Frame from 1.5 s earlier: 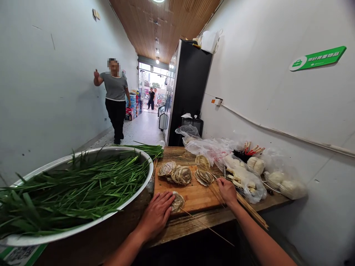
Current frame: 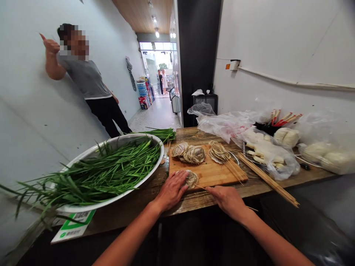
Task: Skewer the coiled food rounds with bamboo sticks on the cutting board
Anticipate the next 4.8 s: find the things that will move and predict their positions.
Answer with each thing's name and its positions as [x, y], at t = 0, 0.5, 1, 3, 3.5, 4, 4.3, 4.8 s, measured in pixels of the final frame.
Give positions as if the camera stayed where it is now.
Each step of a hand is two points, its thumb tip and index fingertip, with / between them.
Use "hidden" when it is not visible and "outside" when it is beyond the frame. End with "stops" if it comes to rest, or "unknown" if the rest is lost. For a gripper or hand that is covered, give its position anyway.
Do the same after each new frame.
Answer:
coiled food round: [190, 179] [190, 178] [186, 178] [194, 171] [191, 173] [196, 173] [196, 172] [201, 175]
thin bamboo skewer: [223, 197] [217, 189] [217, 190] [209, 203] [213, 204] [216, 208] [215, 207] [220, 209]
left hand: [187, 187]/[189, 172] [186, 187]/[187, 171] [184, 185]/[179, 170] [190, 170]/[190, 173] [186, 163]/[184, 166] unknown
right hand: [213, 193]/[206, 191] [209, 190]/[205, 191] [204, 188]/[199, 185] [200, 184]/[197, 189] [200, 189]/[197, 192] [204, 187]/[201, 193] [204, 187]/[199, 191] [207, 189]/[206, 198]

